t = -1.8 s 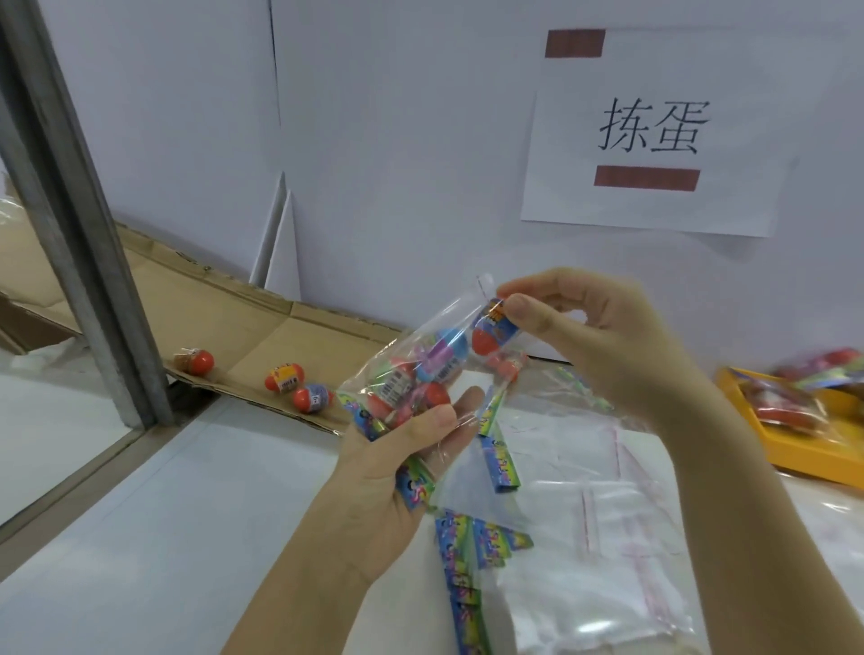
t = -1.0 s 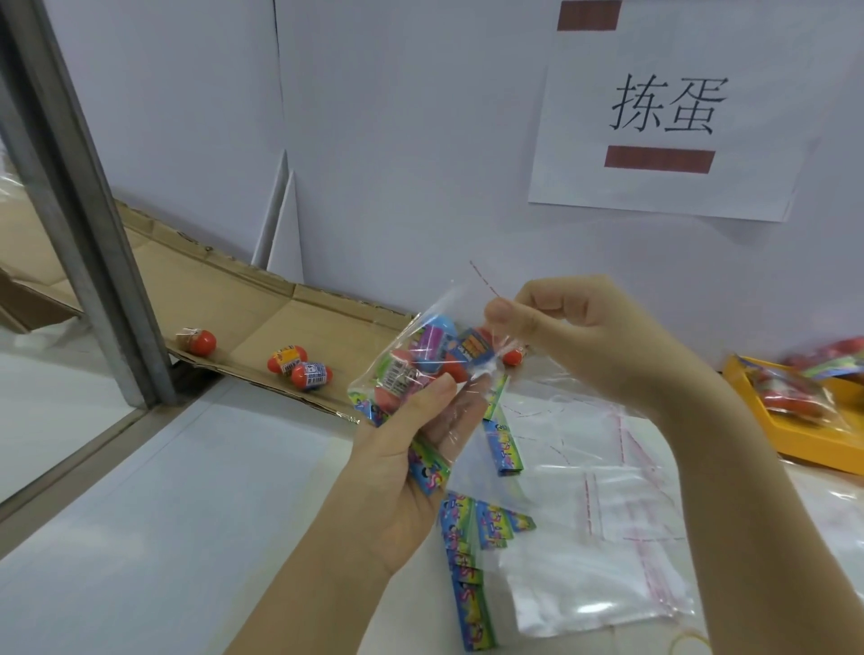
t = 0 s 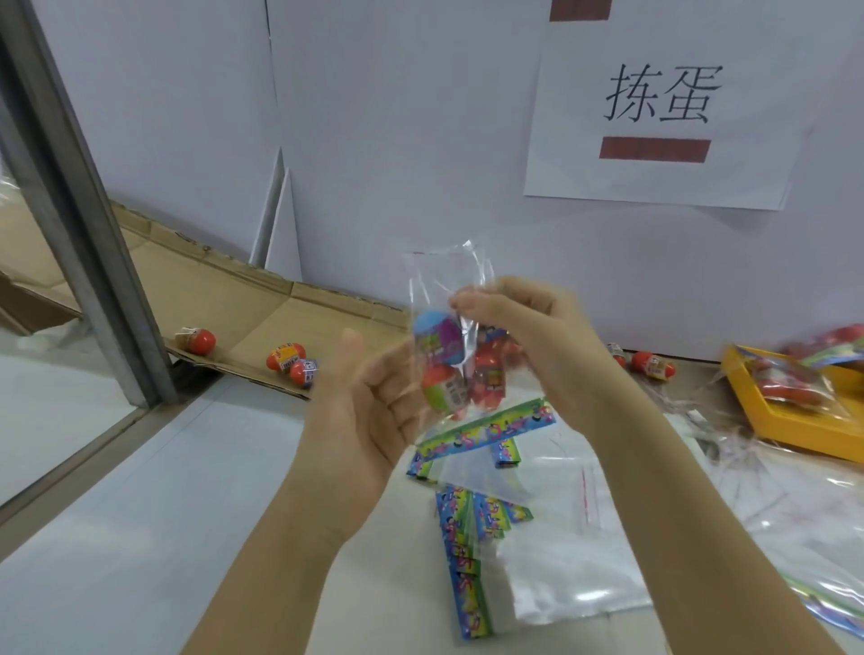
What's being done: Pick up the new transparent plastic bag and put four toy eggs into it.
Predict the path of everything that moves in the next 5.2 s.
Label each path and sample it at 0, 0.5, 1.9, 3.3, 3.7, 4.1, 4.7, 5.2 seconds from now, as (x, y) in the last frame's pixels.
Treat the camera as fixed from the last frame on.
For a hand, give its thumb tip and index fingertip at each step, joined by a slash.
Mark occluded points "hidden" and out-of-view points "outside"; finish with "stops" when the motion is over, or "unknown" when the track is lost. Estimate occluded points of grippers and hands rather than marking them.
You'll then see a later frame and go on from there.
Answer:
clear plastic bag of toy eggs: (466, 365) (449, 389) (436, 414) (448, 439) (404, 438) (372, 435) (395, 425) (443, 415)
red toy egg with blue label: (491, 338) (465, 354) (450, 380) (468, 405) (428, 408) (394, 409) (419, 396) (462, 382)
thin adhesive backing strip: (443, 249) (429, 276) (411, 311) (469, 312) (519, 325) (555, 364) hidden hidden
left hand: (372, 325)/(447, 343) (394, 351)/(414, 350) (368, 343)/(364, 317) (406, 355)/(407, 321) (360, 360)/(364, 343) (332, 365)/(336, 348) (346, 350)/(351, 333) (385, 351)/(393, 332)
right hand: (456, 302)/(452, 318) (430, 308)/(454, 352) (460, 304)/(462, 297) (497, 285)/(489, 295) (570, 307)/(564, 309) (564, 359)/(564, 372) (664, 339)/(629, 313) (447, 363)/(439, 364)

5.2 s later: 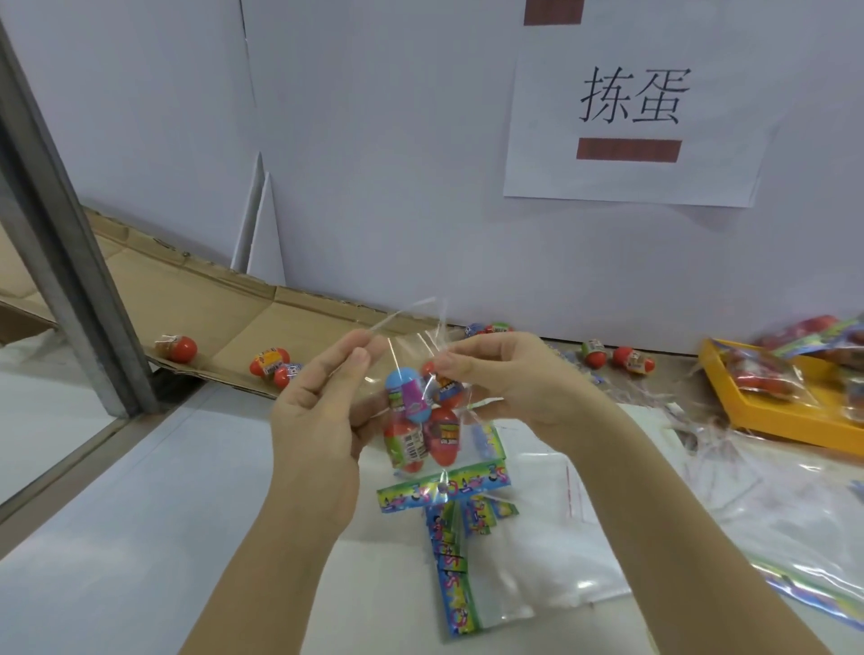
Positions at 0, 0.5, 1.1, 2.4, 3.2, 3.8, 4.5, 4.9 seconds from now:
clear plastic bag of toy eggs: (427, 415) (438, 404) (429, 398) (432, 398) (445, 406) (445, 412) (455, 410) (478, 405)
red toy egg with blue label: (444, 382) (445, 366) (437, 360) (452, 357) (457, 354) (455, 358) (467, 354) (490, 346)
left hand: (368, 353)/(375, 334) (371, 356)/(385, 361) (365, 361)/(376, 363) (407, 372)/(412, 330) (368, 350)/(389, 334) (373, 353)/(407, 345) unknown
right hand: (429, 364)/(422, 365) (450, 336)/(446, 345) (449, 330)/(444, 341) (459, 327)/(438, 329) (474, 329)/(455, 312) (480, 333)/(471, 323) (482, 333)/(506, 325) (528, 308)/(528, 308)

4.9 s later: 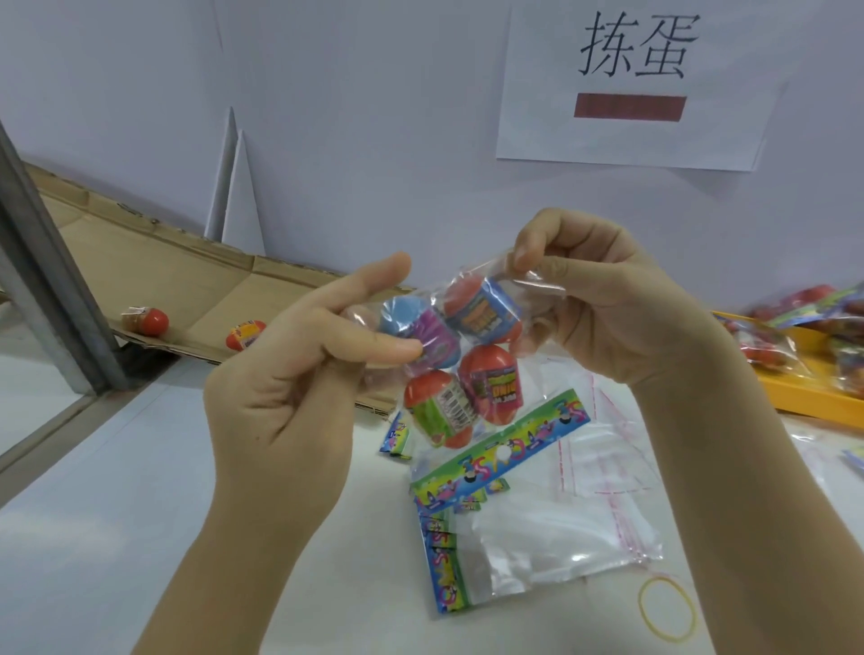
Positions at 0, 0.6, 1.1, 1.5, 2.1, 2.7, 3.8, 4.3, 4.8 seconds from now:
clear plastic bag of toy eggs: (468, 375) (459, 358) (441, 362) (432, 365) (402, 370) (399, 365) (460, 327) (428, 323) (409, 324)
red toy egg with blue label: (482, 309) (474, 305) (451, 310) (450, 320) (422, 318) (413, 318) (482, 275) (454, 274) (437, 271)
left hand: (370, 327)/(411, 384) (404, 307)/(414, 341) (427, 341)/(419, 317) (411, 341)/(426, 317) (344, 304)/(388, 305) (327, 299)/(354, 296) (403, 344)/(416, 340) (392, 321)/(416, 326) (382, 318)/(405, 325)
right hand: (525, 267)/(525, 266) (513, 275)/(513, 277) (480, 282)/(486, 278) (461, 249)/(421, 276) (437, 354)/(408, 299) (459, 267)/(445, 270) (505, 253)/(504, 264) (481, 255)/(479, 268) (423, 331)/(412, 318)

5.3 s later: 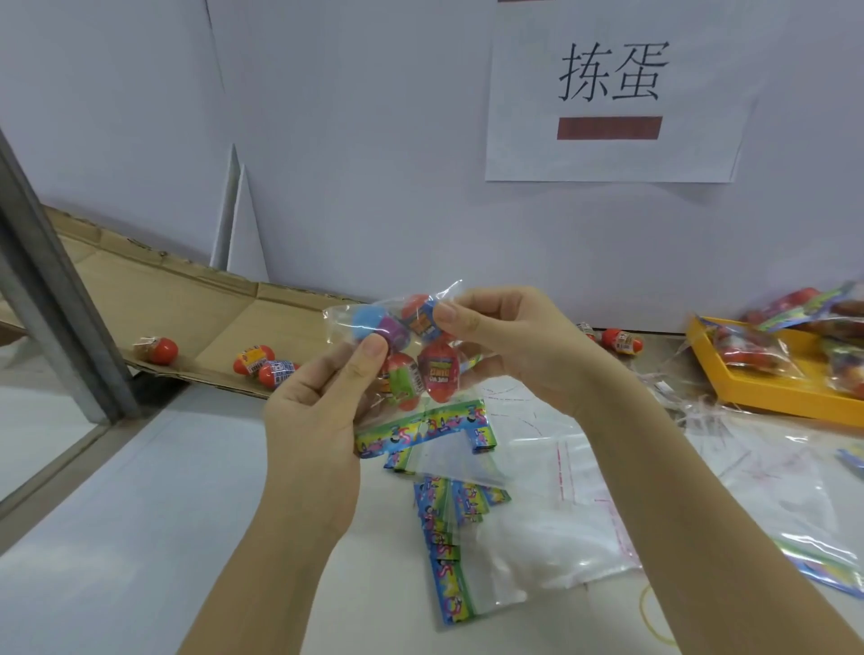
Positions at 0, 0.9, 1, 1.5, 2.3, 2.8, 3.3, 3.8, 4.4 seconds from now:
clear plastic bag of toy eggs: (408, 365) (371, 329) (376, 312) (390, 397) (411, 345) (390, 389) (383, 392) (413, 356) (363, 322)
red toy egg with blue label: (424, 316) (376, 299) (395, 295) (371, 360) (389, 298) (405, 333) (420, 366) (452, 335) (402, 301)
left hand: (383, 347)/(394, 330) (381, 357)/(353, 310) (407, 381)/(401, 334) (343, 332)/(373, 337) (358, 346)/(372, 336) (356, 354)/(374, 352) (332, 345)/(353, 347) (388, 369)/(399, 374) (315, 341)/(323, 344)
right hand: (434, 313)/(419, 330) (370, 310)/(362, 347) (379, 321)/(378, 332) (406, 372)/(401, 350) (455, 291)/(456, 299) (432, 303)/(424, 318) (426, 319)/(426, 334) (461, 289)/(460, 309) (422, 384)/(429, 394)

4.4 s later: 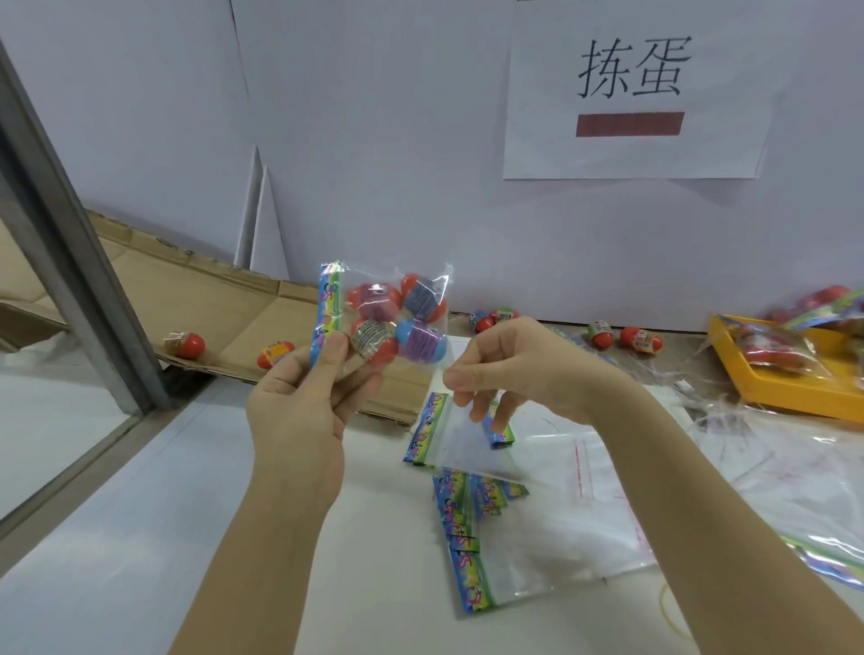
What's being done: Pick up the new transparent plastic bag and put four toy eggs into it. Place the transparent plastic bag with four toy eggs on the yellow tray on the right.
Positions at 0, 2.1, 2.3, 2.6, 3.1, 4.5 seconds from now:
clear plastic bag with colorful header: hidden hidden hidden (533, 459) (529, 468) (425, 371)
right hand: (443, 379)/(449, 389) (857, 332)/outside (638, 413)/(629, 383) (515, 456)/(516, 428) (524, 496)/(518, 459) (631, 324)/(625, 292)

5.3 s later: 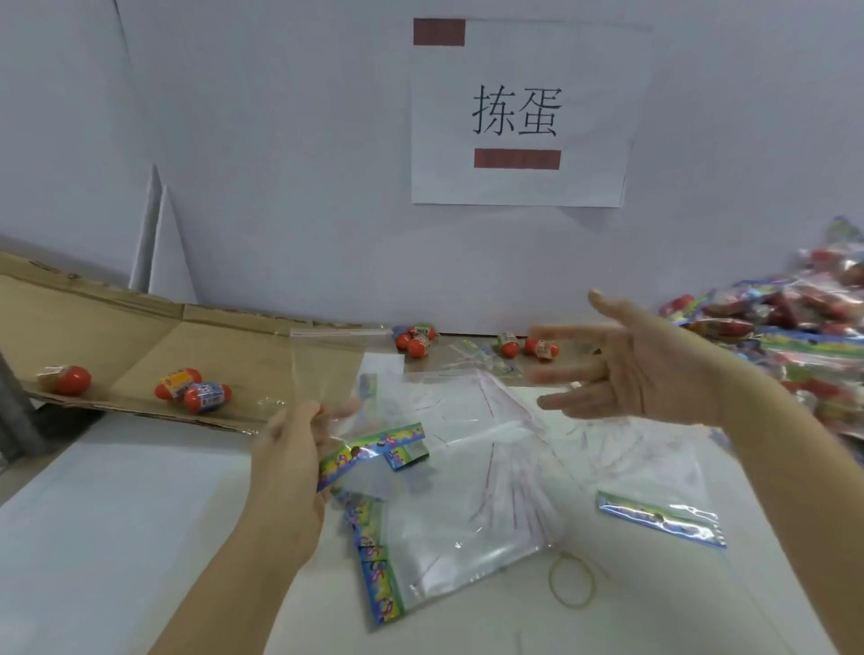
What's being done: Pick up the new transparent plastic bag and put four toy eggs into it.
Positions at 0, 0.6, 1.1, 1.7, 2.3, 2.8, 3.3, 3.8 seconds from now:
clear plastic bag with colorful header: (354, 402) (403, 438) (381, 426) (381, 415) (417, 445) (396, 435) (396, 436) (382, 395)
red toy egg with orange label: (419, 347) (419, 347) (419, 347) (419, 343) (420, 364) (411, 389) (404, 406) (385, 392)
left hand: (319, 401)/(344, 400) (390, 428)/(401, 410) (383, 426)/(390, 430) (394, 421)/(386, 400) (434, 448)/(413, 393) (427, 440)/(422, 394) (437, 434)/(416, 375) (415, 432)/(374, 348)
right hand: (560, 440)/(531, 422) (429, 399)/(426, 409) (433, 366)/(428, 374) (420, 341)/(426, 330) (424, 338)/(417, 351) (402, 352)/(402, 381) (394, 380)/(381, 377) (374, 407)/(405, 353)

